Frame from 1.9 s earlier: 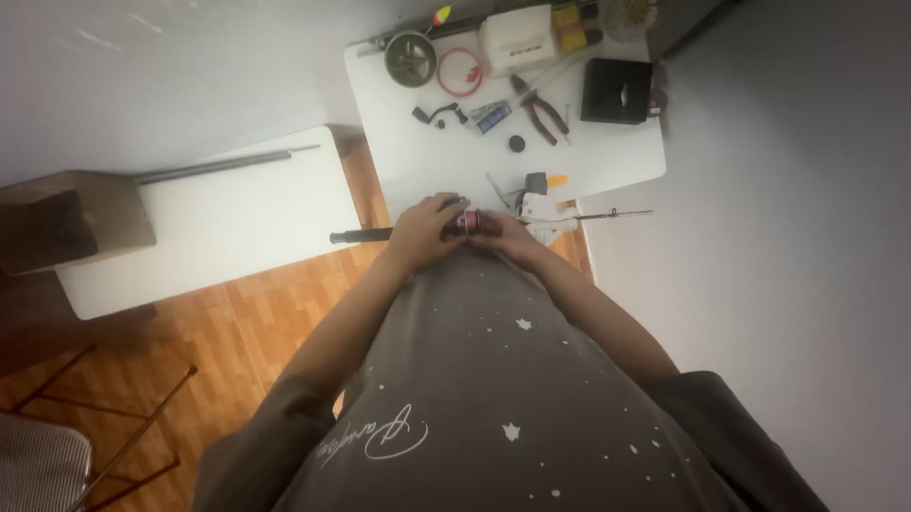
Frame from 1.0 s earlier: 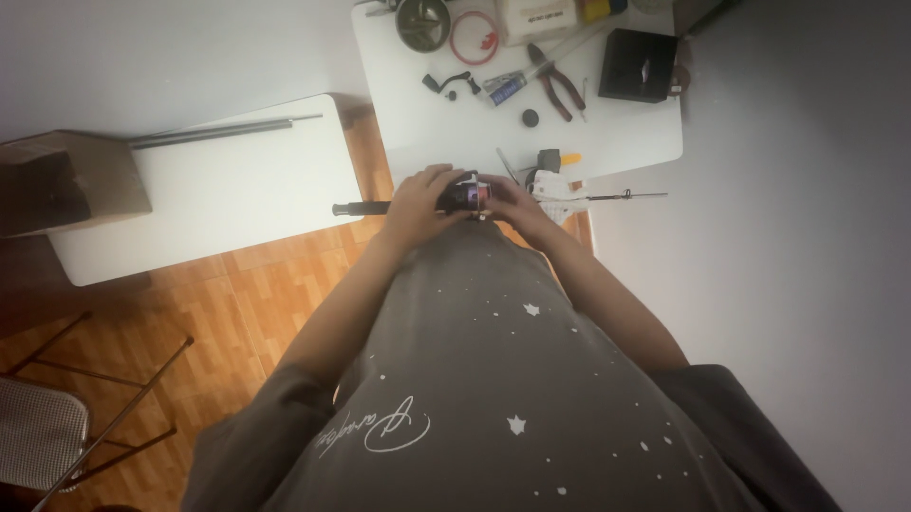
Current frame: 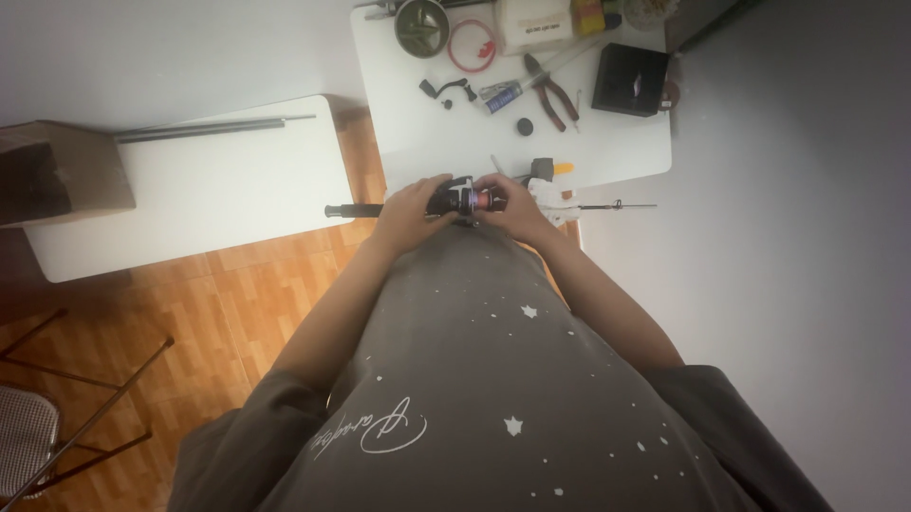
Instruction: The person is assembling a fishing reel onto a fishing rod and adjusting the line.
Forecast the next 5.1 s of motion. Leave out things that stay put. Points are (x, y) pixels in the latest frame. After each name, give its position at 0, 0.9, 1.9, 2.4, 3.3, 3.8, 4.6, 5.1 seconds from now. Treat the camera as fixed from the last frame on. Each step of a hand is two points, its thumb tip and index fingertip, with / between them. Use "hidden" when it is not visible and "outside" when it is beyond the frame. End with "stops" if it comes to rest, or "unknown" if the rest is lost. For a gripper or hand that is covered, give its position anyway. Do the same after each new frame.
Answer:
right hand: (476, 217)/(476, 189) (471, 214)/(473, 185) (472, 201)/(469, 192) (474, 197)/(472, 185) (470, 216)/(467, 192) (475, 200)/(473, 190) (477, 207)/(474, 178) (466, 202)/(466, 189)

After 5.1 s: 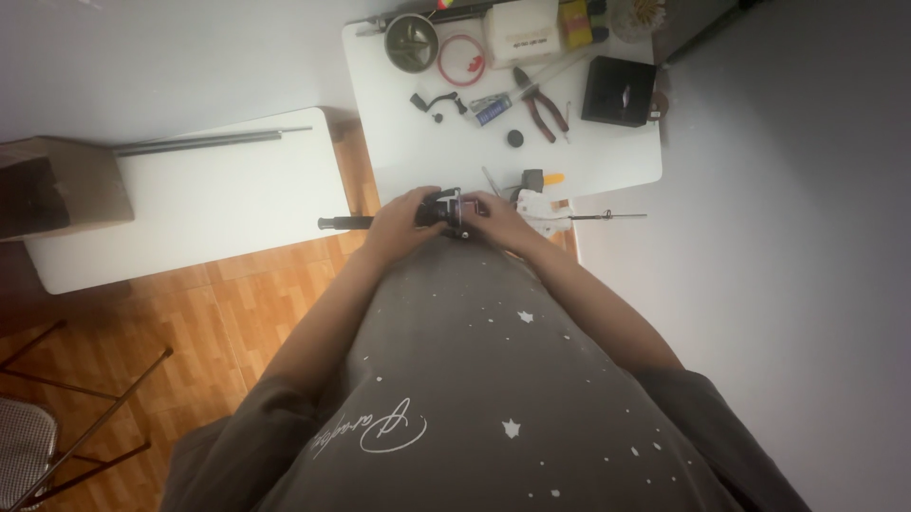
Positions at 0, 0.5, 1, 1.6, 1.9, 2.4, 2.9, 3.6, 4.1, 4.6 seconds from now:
left hand: (442, 224)/(436, 191) (442, 225)/(435, 189) (442, 224)/(435, 190) (442, 223)/(436, 186) (447, 220)/(446, 202) (450, 216)/(447, 202) stops
right hand: (461, 214)/(460, 200) (466, 230)/(463, 203) (465, 216)/(465, 201) (470, 206)/(469, 192) (470, 220)/(468, 198) (474, 211)/(472, 206) (474, 227)/(472, 200) (466, 229)/(467, 199) (468, 230)/(468, 200) (472, 222)/(471, 200)

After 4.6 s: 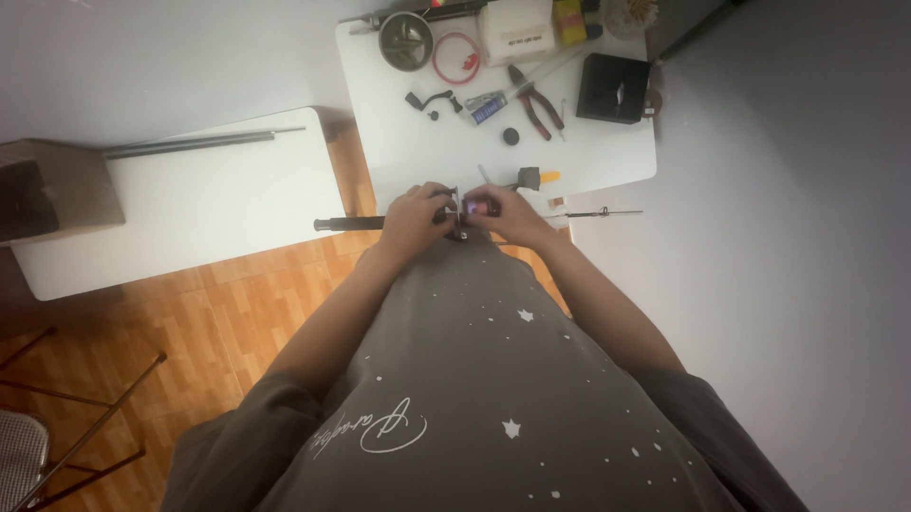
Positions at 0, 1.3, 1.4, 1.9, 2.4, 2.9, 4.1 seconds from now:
purple spool with red line: (480, 208) (544, 79) (544, 87) (524, 125) (511, 88) (502, 139) (503, 163)
left hand: (449, 219)/(449, 206) (449, 225)/(449, 202) (443, 223)/(444, 202) (522, 154)/(521, 88) (498, 115)/(488, 68) (510, 160)/(500, 128) (487, 158)/(498, 139)
right hand: (470, 222)/(468, 200) (557, 76)/(555, 64) (557, 86)/(552, 72) (520, 117)/(517, 102) (521, 147)/(519, 160) (539, 144)/(538, 157) (514, 157)/(500, 173)

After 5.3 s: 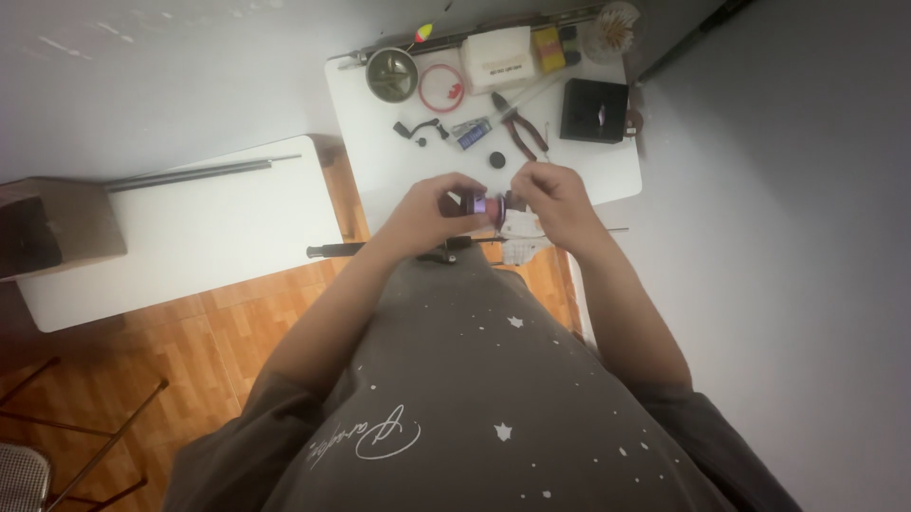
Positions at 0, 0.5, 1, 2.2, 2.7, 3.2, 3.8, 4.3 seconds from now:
purple spool with red line: (483, 206) (427, 155) (371, 109) (380, 122) stops
black fishing reel body: (441, 250) (441, 250) (441, 250) (441, 250) (402, 239) (412, 239) (417, 236) (420, 219)
left hand: (484, 222)/(482, 196) (439, 167)/(432, 143) (382, 120)/(367, 95) (376, 154)/(342, 113) (410, 232)/(412, 209) (417, 241)/(417, 221) (421, 241)/(419, 221) (425, 240)/(422, 216)
right hand: (515, 184)/(518, 197) (515, 189)/(512, 206) (531, 214)/(522, 235) (475, 228)/(475, 241) (437, 247)/(438, 238) (438, 249)/(440, 243) (484, 221)/(492, 217) (531, 147)/(528, 153)

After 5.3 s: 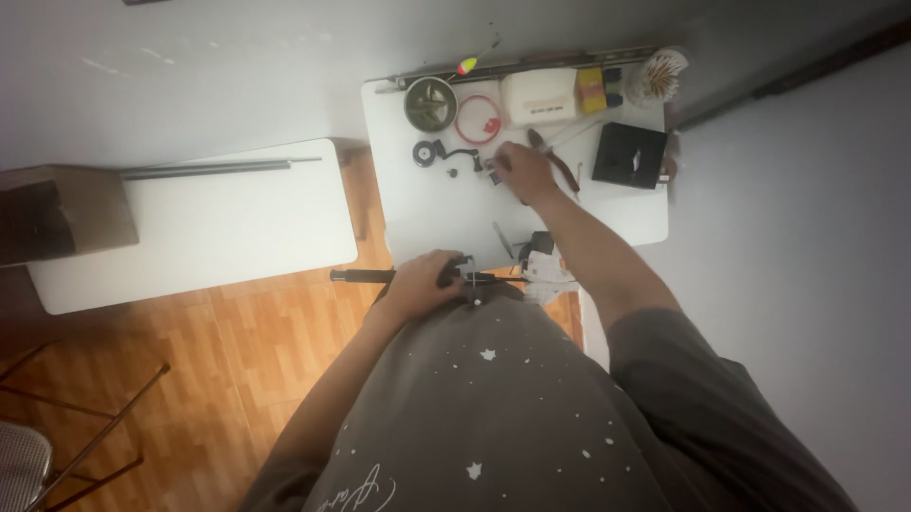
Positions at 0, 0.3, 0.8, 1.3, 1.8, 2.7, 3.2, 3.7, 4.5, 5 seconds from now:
left hand: (460, 281)/(458, 256) (459, 282)/(460, 254) (461, 281)/(459, 254) (462, 281)/(461, 253) (462, 287)/(459, 252) (459, 293)/(456, 252) (467, 301)/(457, 252) (459, 303)/(459, 268) (458, 294)/(451, 265) (460, 288)/(456, 259)
right hand: (494, 165)/(500, 159) (466, 149)/(473, 148) (453, 139)/(460, 141) (450, 134)/(457, 136) (452, 143)/(455, 146) (479, 276)/(476, 266) (490, 282)/(489, 282) (499, 276)/(497, 280) (597, 208)/(600, 207) (587, 129)/(591, 127)

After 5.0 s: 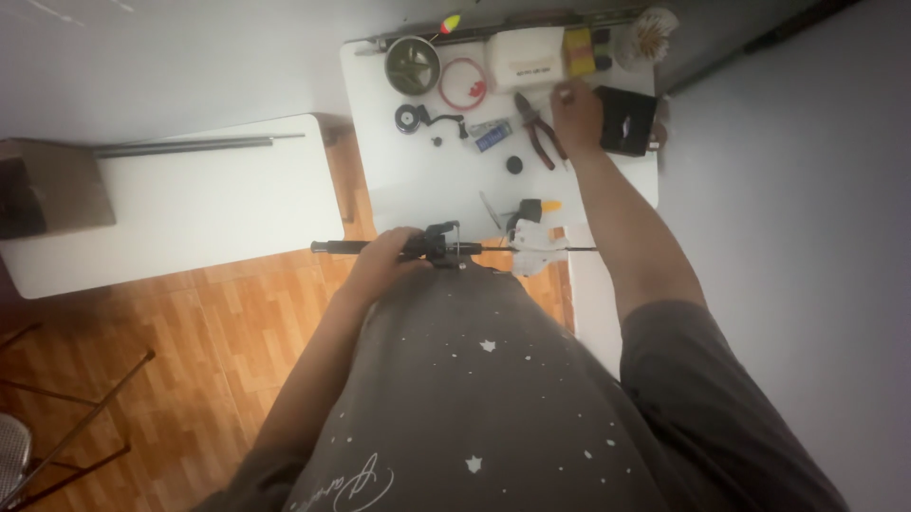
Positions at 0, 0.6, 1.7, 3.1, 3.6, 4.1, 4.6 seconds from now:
black fishing reel body: (434, 245) (437, 233) (445, 232) (438, 259) (447, 266) (418, 273) (437, 275)
cotton swab: hidden hidden hidden (520, 246) (493, 265) (445, 251) (511, 259)
left hand: (425, 263)/(421, 233) (427, 254)/(421, 226) (437, 253)/(430, 222) (434, 272)/(426, 247) (426, 281)/(431, 258) (414, 283)/(422, 259) (436, 297)/(441, 247)
right hand: (557, 93)/(561, 90) (617, 49)/(641, 21) (625, 71)/(626, 47) (521, 257)/(515, 241) (491, 272)/(491, 264) (447, 254)/(454, 240) (511, 263)/(521, 261)

